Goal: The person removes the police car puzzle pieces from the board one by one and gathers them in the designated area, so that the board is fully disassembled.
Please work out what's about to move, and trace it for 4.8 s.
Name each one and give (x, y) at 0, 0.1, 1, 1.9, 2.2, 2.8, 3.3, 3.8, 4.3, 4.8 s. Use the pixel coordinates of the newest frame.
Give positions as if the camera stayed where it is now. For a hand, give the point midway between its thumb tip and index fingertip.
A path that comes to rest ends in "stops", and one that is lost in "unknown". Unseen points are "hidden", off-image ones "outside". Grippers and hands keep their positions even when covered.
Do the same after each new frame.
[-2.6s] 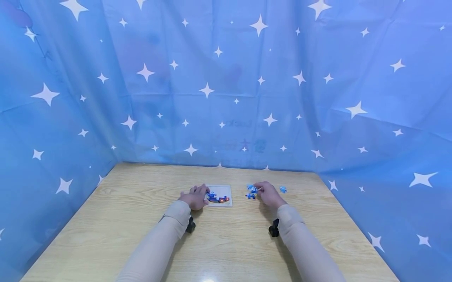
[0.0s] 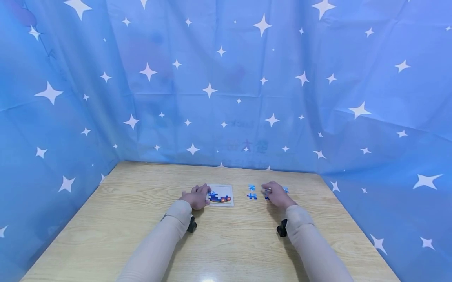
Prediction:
right hand: (270, 190) (268, 189) (240, 186) (221, 192) (220, 192) (218, 193) (218, 193) (218, 193) (218, 192) (222, 192)

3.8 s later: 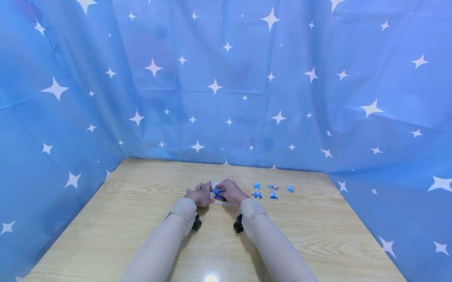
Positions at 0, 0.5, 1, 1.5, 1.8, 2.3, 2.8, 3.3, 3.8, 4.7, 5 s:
blue patterned puzzle piece: (217, 192) (217, 191) (223, 190) (232, 190) (239, 189) (247, 190) (255, 191) (266, 191) (275, 191) (289, 195) (290, 197)
right hand: (223, 191) (223, 191) (227, 191) (237, 191) (244, 191) (253, 192) (263, 192) (273, 191) (281, 192) (295, 197) (296, 197)

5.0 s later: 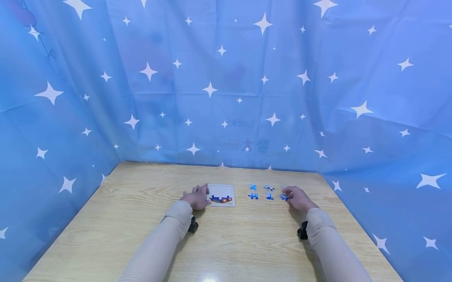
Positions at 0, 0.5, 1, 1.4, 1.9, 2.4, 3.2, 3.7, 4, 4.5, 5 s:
right hand: (292, 197) (292, 198) (285, 194) (262, 188) (240, 189) (223, 194) (233, 199) stops

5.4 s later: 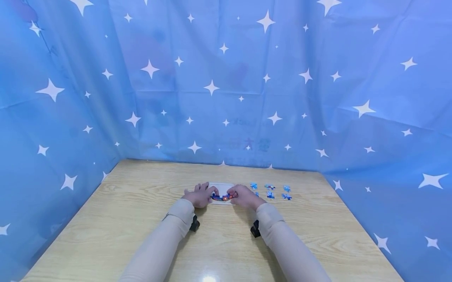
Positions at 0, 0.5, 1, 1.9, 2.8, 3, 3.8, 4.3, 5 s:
red, orange and blue puzzle piece: (231, 195) (230, 195) (231, 196) (231, 196) (230, 196) (230, 196) (241, 194) (249, 195) (257, 199)
right hand: (235, 198) (234, 198) (234, 199) (233, 199) (233, 199) (233, 199) (245, 197) (253, 197) (261, 201)

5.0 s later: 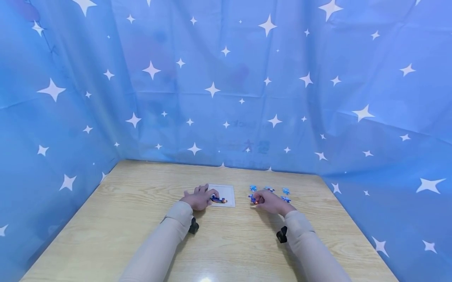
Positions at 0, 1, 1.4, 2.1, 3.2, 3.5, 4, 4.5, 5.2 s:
dark blue puzzle piece with orange tab: (222, 201) (222, 201) (222, 201) (222, 201) (222, 200) (222, 199) (222, 200) (222, 200) (233, 199)
right hand: (260, 203) (261, 207) (251, 200) (231, 201) (228, 202) (228, 202) (228, 202) (229, 202) (241, 200)

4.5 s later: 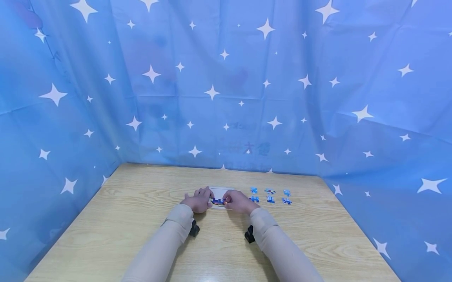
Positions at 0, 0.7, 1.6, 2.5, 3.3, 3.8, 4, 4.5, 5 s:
dark blue puzzle piece with orange tab: (222, 202) (234, 201) (254, 200) (271, 204) (273, 210) stops
right hand: (229, 204) (241, 202) (263, 202) (279, 206) (281, 213) (272, 206) (263, 204) (236, 201) (223, 200)

